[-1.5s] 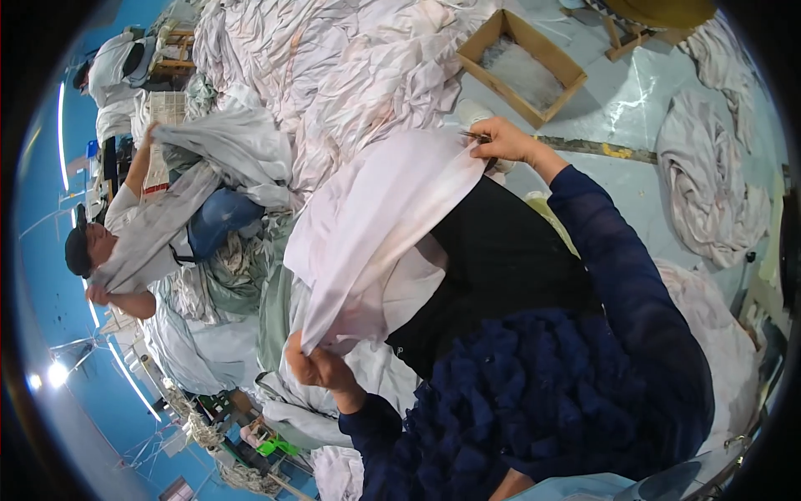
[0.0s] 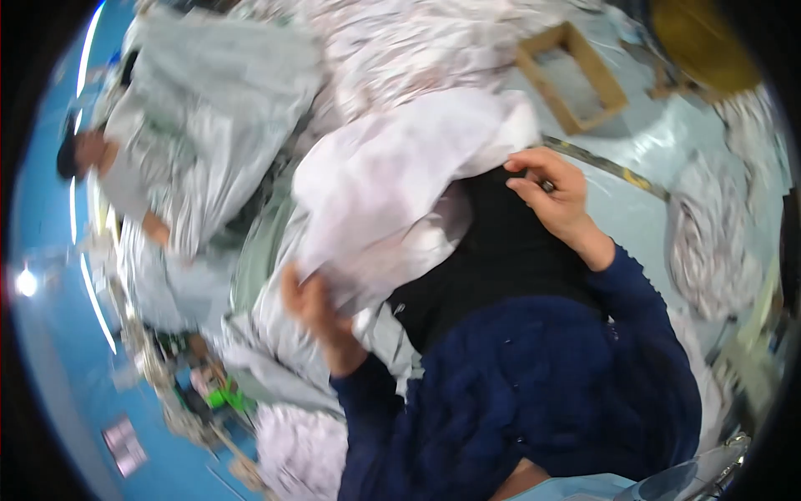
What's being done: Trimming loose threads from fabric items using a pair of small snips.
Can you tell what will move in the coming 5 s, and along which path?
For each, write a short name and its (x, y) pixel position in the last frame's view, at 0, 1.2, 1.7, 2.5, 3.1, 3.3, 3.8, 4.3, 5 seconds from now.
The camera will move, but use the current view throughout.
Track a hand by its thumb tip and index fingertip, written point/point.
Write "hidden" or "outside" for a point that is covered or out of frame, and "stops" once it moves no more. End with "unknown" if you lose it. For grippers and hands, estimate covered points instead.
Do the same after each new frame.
pale pink fabric sheet with floral trim: (388, 188) (446, 184) (442, 243) (417, 191) (424, 191) (424, 190) (420, 188) (424, 183) (423, 181)
small black thread snips: (546, 185) hidden hidden (506, 180) (614, 215) (586, 226) (431, 244) (588, 117) (626, 141)
left hand: (310, 282)/(317, 273) (352, 232)/(345, 220) (274, 359)/(266, 346) (379, 267)/(375, 260) (369, 250)/(369, 253) (373, 257)/(373, 253) (375, 260)/(377, 251) (375, 258)/(375, 249) (480, 236)/(467, 217)

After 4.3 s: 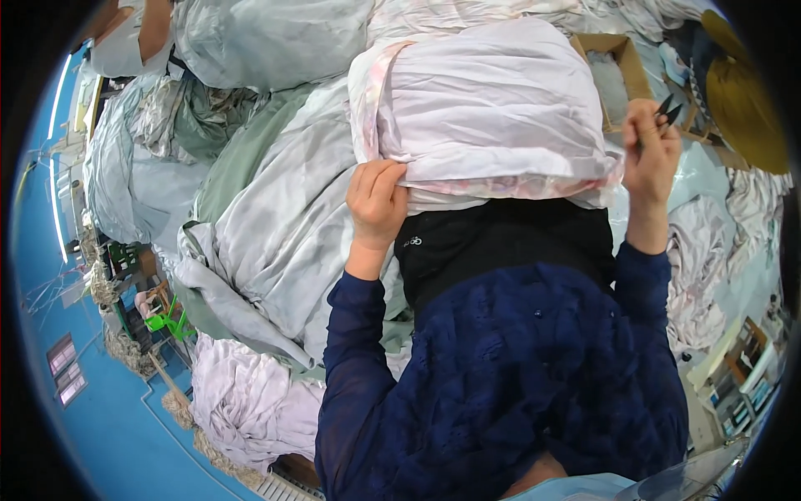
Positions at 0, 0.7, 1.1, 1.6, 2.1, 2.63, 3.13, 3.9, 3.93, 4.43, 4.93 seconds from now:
pale pink fabric sheet with floral trim: (478, 113) (493, 105) (487, 111) stops
small black thread snips: (665, 114) (704, 145) (667, 138) (543, 171) (559, 172) (553, 173) (577, 173) (556, 182) (554, 181) (559, 172) (562, 170)
left hand: (394, 180)/(401, 168) (535, 182)/(532, 157) (525, 184)/(523, 168) (511, 214)/(514, 213) (502, 189)/(496, 188) (525, 178)/(524, 178) (524, 181)/(524, 175) (524, 184)/(528, 178) (525, 184)/(530, 177) (527, 187)/(531, 178) (520, 186)/(525, 183)
right hand: (643, 109)/(633, 113) (692, 142)/(683, 156) (640, 133)/(634, 134) (542, 182)/(540, 159) (544, 180)/(551, 166) (541, 183)/(543, 168) (560, 170)/(561, 171) (538, 190)/(543, 180) (539, 188)/(543, 180) (559, 176)/(559, 173) (568, 174)/(570, 169)

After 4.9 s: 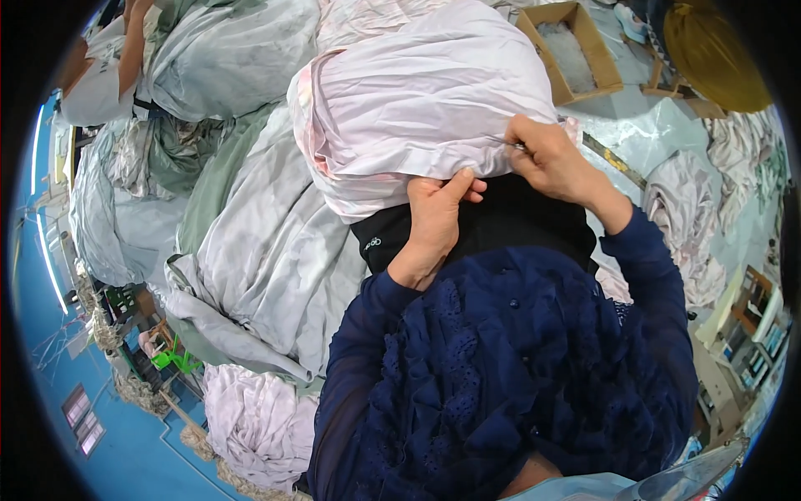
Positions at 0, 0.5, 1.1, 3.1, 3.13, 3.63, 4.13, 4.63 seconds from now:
pale pink fabric sheet with floral trim: (423, 103) (431, 98) (427, 96) (453, 89) (451, 89) (444, 92) (425, 92) (422, 99)
small black thread snips: (511, 144) (581, 111) (606, 163) (653, 23) (652, 27) (647, 42) (527, 140) (528, 187)
left hand: (470, 169)/(475, 165) (474, 164)/(481, 162) (482, 158)/(485, 150) (471, 147)/(476, 159) (471, 148)/(476, 159) (474, 152)/(479, 161) (476, 152)/(482, 155) (464, 142)/(466, 149)
right hand: (518, 148)/(519, 142) (603, 116)/(596, 106) (577, 190)/(579, 191) (643, 22)/(634, 21) (641, 23)/(633, 22) (635, 37)/(630, 45) (523, 150)/(516, 126) (539, 181)/(527, 171)

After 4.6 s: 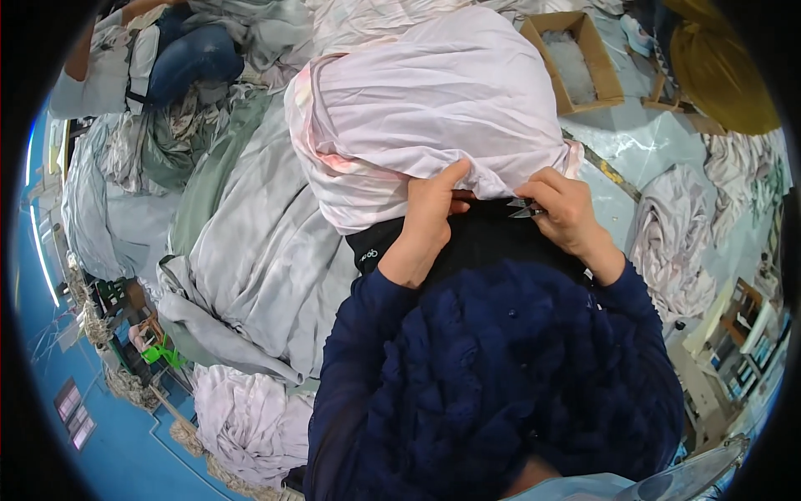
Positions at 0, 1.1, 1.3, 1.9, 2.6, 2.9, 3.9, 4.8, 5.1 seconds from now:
pale pink fabric sheet with floral trim: (423, 113) (431, 117) (428, 119) (426, 120) (434, 113) (431, 112) (426, 114) (435, 108) (438, 105)
small black thread snips: (526, 208) (498, 203) (515, 190) (572, 141) (646, 92) (567, 140) (546, 152) (579, 137) (633, 97)
left hand: (464, 159)/(465, 165) (454, 176)/(460, 172) (455, 175)/(462, 172) (452, 173)/(462, 170) (460, 165)/(478, 170) (492, 154)/(502, 166) (501, 178)/(507, 179) (470, 165)/(478, 160) (466, 163)/(474, 157)
right hand: (536, 202)/(525, 192) (503, 200)/(500, 189) (512, 193)/(512, 184) (551, 138)/(548, 151) (631, 86)/(629, 77) (561, 134)/(545, 109) (529, 178)/(537, 175) (603, 139)/(594, 130) (648, 101)/(639, 90)

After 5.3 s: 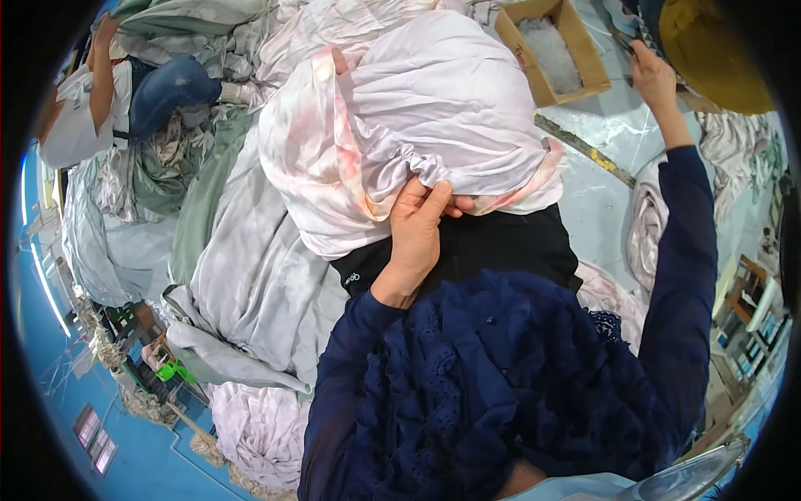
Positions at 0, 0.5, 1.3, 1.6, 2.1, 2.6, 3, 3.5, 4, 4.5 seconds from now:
pale pink fabric sheet with floral trim: (403, 123) (394, 122) (387, 130) (386, 129) (385, 132) (387, 136) (388, 136) (390, 134) stops
small black thread snips: (627, 45) (487, 154) (468, 132) (486, 154) (526, 157) (473, 193) (463, 192) (465, 185) (515, 164) (499, 169)
left hand: (443, 183)/(451, 178) (452, 175)/(460, 173) (453, 179)/(461, 183) (449, 183)/(459, 185) (472, 184)/(466, 170) (436, 200)/(434, 207) (445, 202)/(441, 208) (446, 201)/(443, 206) (456, 181)/(453, 179) (461, 177)/(459, 179)
right hand: (632, 59)/(628, 45) (476, 158)/(462, 130) (457, 153)/(459, 157) (490, 157)/(492, 147) (500, 171)/(509, 174) (486, 205)/(484, 176) (480, 202)/(469, 177) (483, 195)/(471, 173) (500, 178)/(502, 149) (489, 177)/(488, 170)

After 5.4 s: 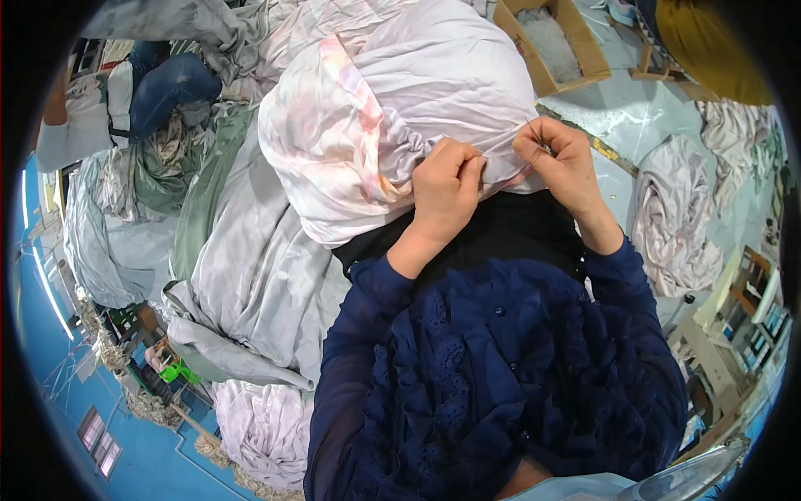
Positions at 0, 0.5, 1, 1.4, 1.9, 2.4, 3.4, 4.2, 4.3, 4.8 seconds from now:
pale pink fabric sheet with floral trim: (398, 113) (400, 113) (402, 113) (400, 111) (401, 111) (400, 113) (401, 113) (409, 102) (411, 99) (417, 99)
small black thread snips: (538, 144) (522, 154) (543, 151) (534, 156) (536, 158) (533, 164) (477, 168) (553, 138) (553, 134) (511, 131)
left hand: (477, 160)/(475, 161) (465, 165)/(464, 172) (458, 164)/(457, 171) (477, 157)/(474, 156) (471, 162)/(470, 166) (460, 158)/(459, 165) (455, 162)/(455, 169) (463, 130)/(464, 131) (470, 115)/(475, 116) (479, 115)/(483, 117)
right hand: (516, 145)/(520, 149) (508, 164)/(508, 151) (525, 154)/(525, 154) (521, 159)/(523, 160) (521, 161)/(525, 162) (516, 171)/(520, 164) (490, 177)/(490, 162) (550, 147)/(543, 133) (549, 142)/(542, 127) (512, 140)/(501, 114)

